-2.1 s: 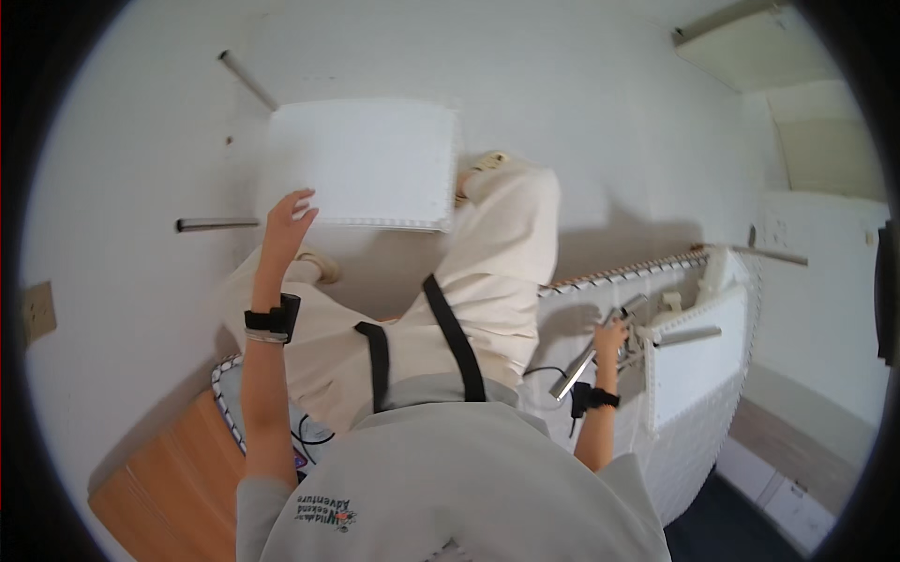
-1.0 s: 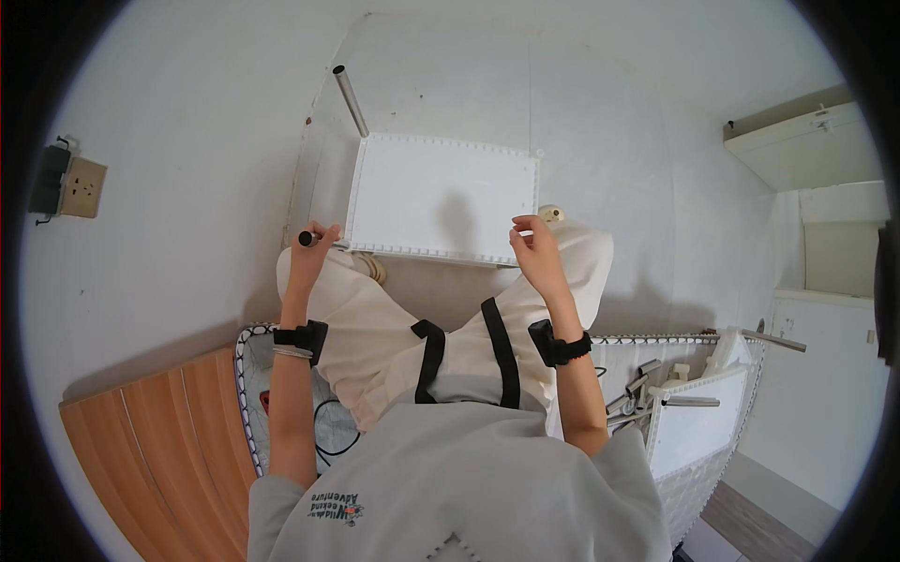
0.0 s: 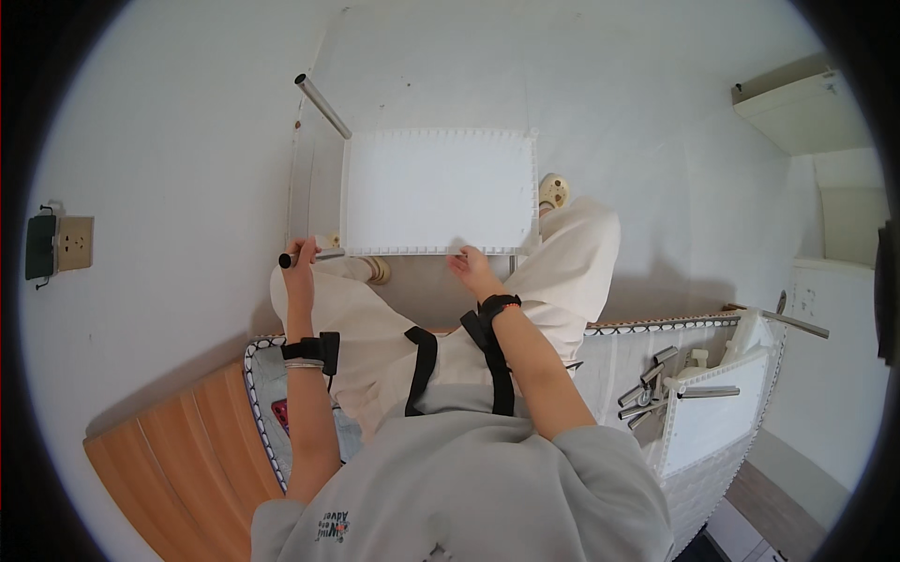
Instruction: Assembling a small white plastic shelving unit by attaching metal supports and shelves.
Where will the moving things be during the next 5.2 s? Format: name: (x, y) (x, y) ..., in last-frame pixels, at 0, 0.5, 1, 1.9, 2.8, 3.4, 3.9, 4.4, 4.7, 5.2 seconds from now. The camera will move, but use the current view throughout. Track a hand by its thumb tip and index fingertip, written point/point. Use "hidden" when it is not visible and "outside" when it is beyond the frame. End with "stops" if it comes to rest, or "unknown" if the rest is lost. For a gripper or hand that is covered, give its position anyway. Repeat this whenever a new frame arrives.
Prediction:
white plastic shelf unit: (440, 191) (438, 153) (441, 144) stops
metal support tube: (309, 257) (326, 220) (334, 217) stops
metal support tube: hidden hidden hidden hidden (521, 280) (520, 257) hidden hidden hidden hidden
left hand: (310, 241)/(313, 250) (324, 196)/(330, 201) (367, 250)/(320, 217) (426, 274)/(434, 233) (405, 240)/(410, 197) (397, 233)/(388, 189) unknown
right hand: (462, 247)/(459, 249) (468, 199)/(467, 196) (471, 215)/(463, 211) (436, 237)/(438, 236) (567, 226)/(566, 233) (508, 269)/(511, 267) (502, 274)/(511, 272) (503, 276)/(509, 274) (499, 276)/(504, 274) (506, 275)/(511, 272)

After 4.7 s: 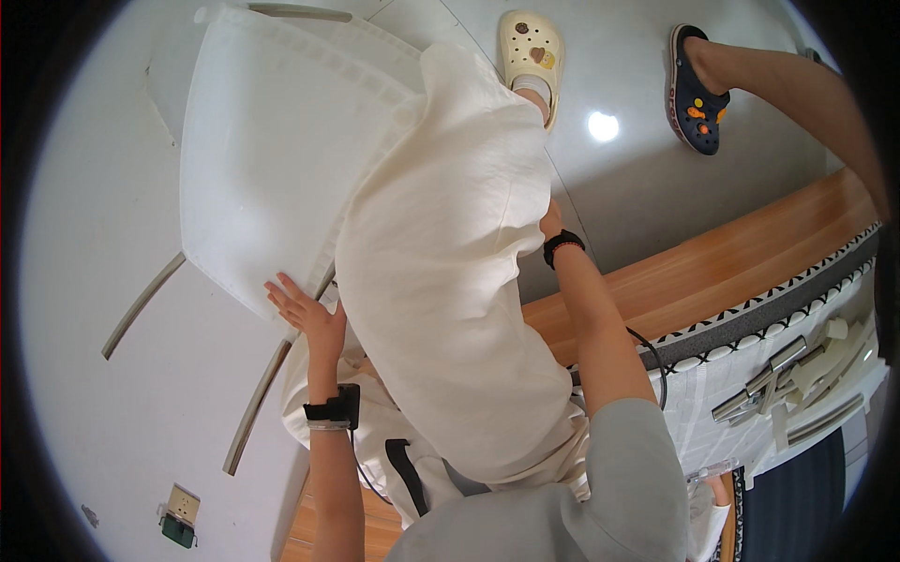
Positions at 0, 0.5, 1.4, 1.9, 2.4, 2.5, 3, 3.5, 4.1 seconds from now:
white plastic shelf unit: (274, 155) (274, 155) (274, 155) (274, 155) (274, 155) (274, 155) (274, 155) (274, 155) (280, 186)
metal support tube: (255, 407) (255, 407) (255, 407) (255, 407) (255, 407) (255, 407) (255, 407) (245, 404) (287, 412)
left hand: (342, 290)/(279, 276) (342, 292)/(280, 273) (311, 402)/(289, 382) (294, 460)/(280, 450) (290, 445)/(277, 436) (290, 443)/(277, 433) (272, 442)/(246, 437) (251, 424)/(224, 415) (292, 438)/(280, 428)
right hand: (522, 198)/(529, 187) (531, 193)/(538, 180) (597, 171)/(604, 161) (762, 261)/(774, 239) (742, 357)/(759, 357) (737, 346)/(754, 347) (736, 336)/(752, 340) (733, 363)/(746, 370) (633, 351)/(637, 331)

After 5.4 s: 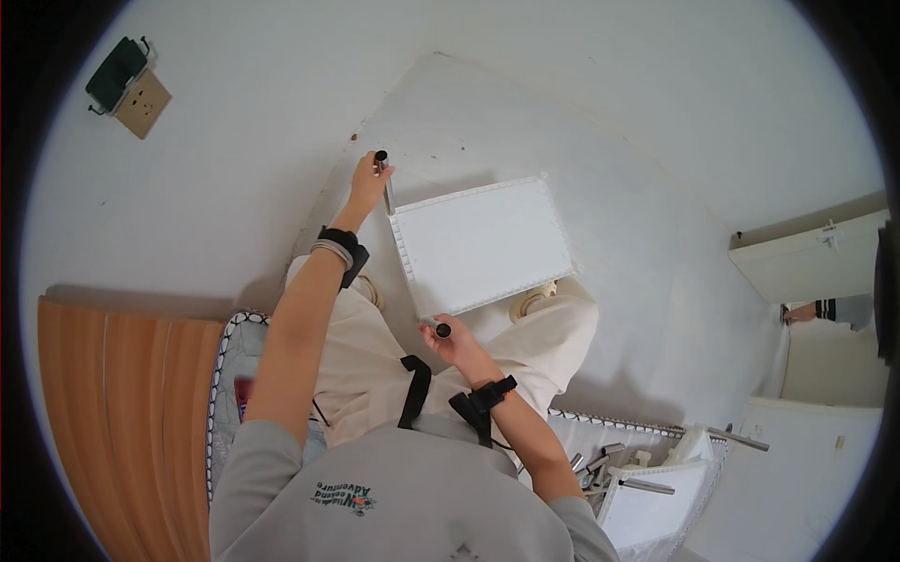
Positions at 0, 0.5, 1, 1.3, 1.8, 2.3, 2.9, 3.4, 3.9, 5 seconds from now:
white plastic shelf unit: (482, 246) (477, 232) (465, 214) stops
metal support tube: (437, 327) (483, 317) (545, 277) (545, 275) (546, 279) (537, 266) (547, 275) (550, 277) stops
metal support tube: (385, 180) (376, 206) (393, 264) (393, 233) stops
left hand: (392, 169)/(381, 159) (381, 191)/(367, 189) (400, 269)/(387, 258) (420, 292)/(417, 273) (474, 281)/(450, 248) (468, 269)/(437, 228) (468, 266)/(437, 226) unknown
right hand: (437, 315)/(434, 319) (484, 309)/(475, 313) (544, 282)/(538, 284) (537, 267)/(540, 270) (534, 264)/(536, 284) (527, 245)/(527, 266) (514, 255)/(513, 266) (510, 257)/(510, 267) (514, 259)/(512, 273) (515, 261)/(517, 274)

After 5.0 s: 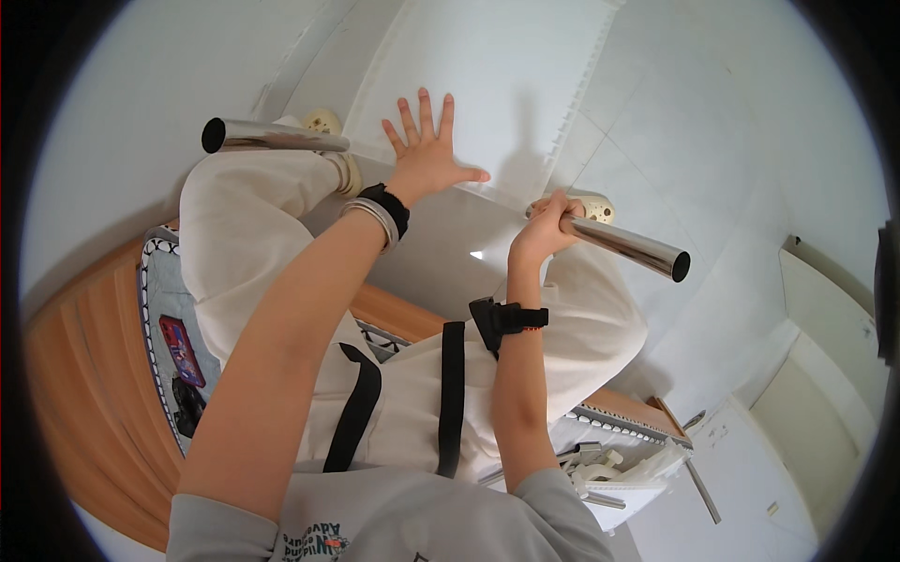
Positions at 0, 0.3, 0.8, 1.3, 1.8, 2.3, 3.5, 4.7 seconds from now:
white plastic shelf unit: (481, 81) (481, 81) (481, 81) (481, 81) (481, 81) (481, 81) (480, 132) (479, 103)
metal support tube: (612, 237) (620, 232) (560, 283) (681, 320) (635, 512) (536, 456) hidden hidden
metal support tube: (274, 138) (274, 138) (274, 138) (274, 138) (274, 138) (274, 138) (393, 367) (401, 379)
left hand: (483, 180)/(443, 100) (484, 179)/(444, 98) (493, 176)/(450, 96) (487, 173)/(451, 93) (411, 190)/(417, 160) (286, 163)/(218, 122) (376, 279)/(395, 267) (467, 243)/(482, 175)
right hand: (557, 191)/(555, 214) (554, 187)/(559, 209) (488, 192)/(486, 216) (618, 271)/(611, 300) (616, 496)/(608, 496) (511, 461)/(517, 467) (384, 311)/(399, 297) (381, 336)/(401, 321)

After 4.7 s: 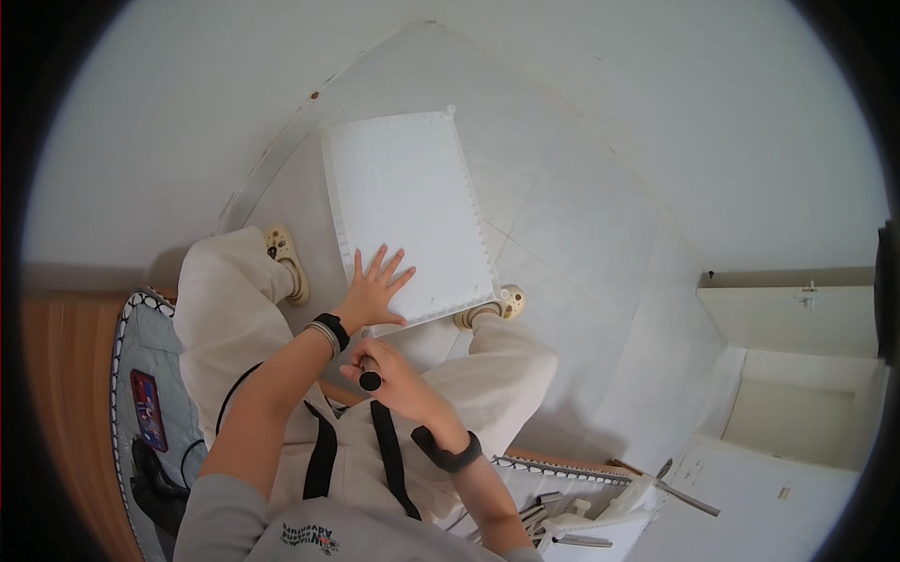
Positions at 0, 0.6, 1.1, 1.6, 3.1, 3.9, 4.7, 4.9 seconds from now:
white plastic shelf unit: (408, 215) (383, 222) (398, 208) (407, 212) stops
metal support tube: (370, 370) (416, 377) (459, 330) (460, 319) (473, 318) stops
left hand: (404, 327)/(412, 271) (430, 328)/(414, 276) (422, 301)/(417, 249) (427, 306)/(422, 244) unknown
right hand: (347, 373)/(361, 363) (403, 396)/(409, 384) (448, 325)/(454, 336) (461, 314)/(469, 333) (465, 304)/(467, 324) (462, 308)/(465, 330) (471, 315)/(475, 335) (478, 312)/(481, 334)

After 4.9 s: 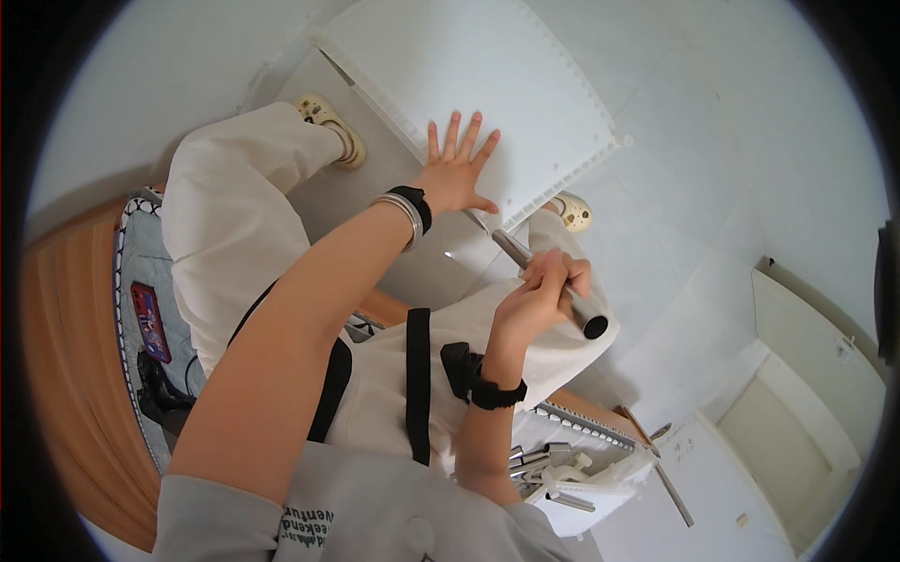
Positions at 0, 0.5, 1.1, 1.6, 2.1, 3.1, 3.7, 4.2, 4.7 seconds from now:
metal support tube: (551, 282) (549, 271) (556, 279) (628, 357) outside (511, 478) (491, 473) (508, 503) hidden
right hand: (556, 250)/(553, 282) (565, 243)/(560, 271) (576, 253)/(564, 287) (683, 343)/(656, 371) outside (495, 471)/(501, 475) (486, 472)/(489, 476) (540, 424)/(548, 414) (510, 281)/(500, 238)

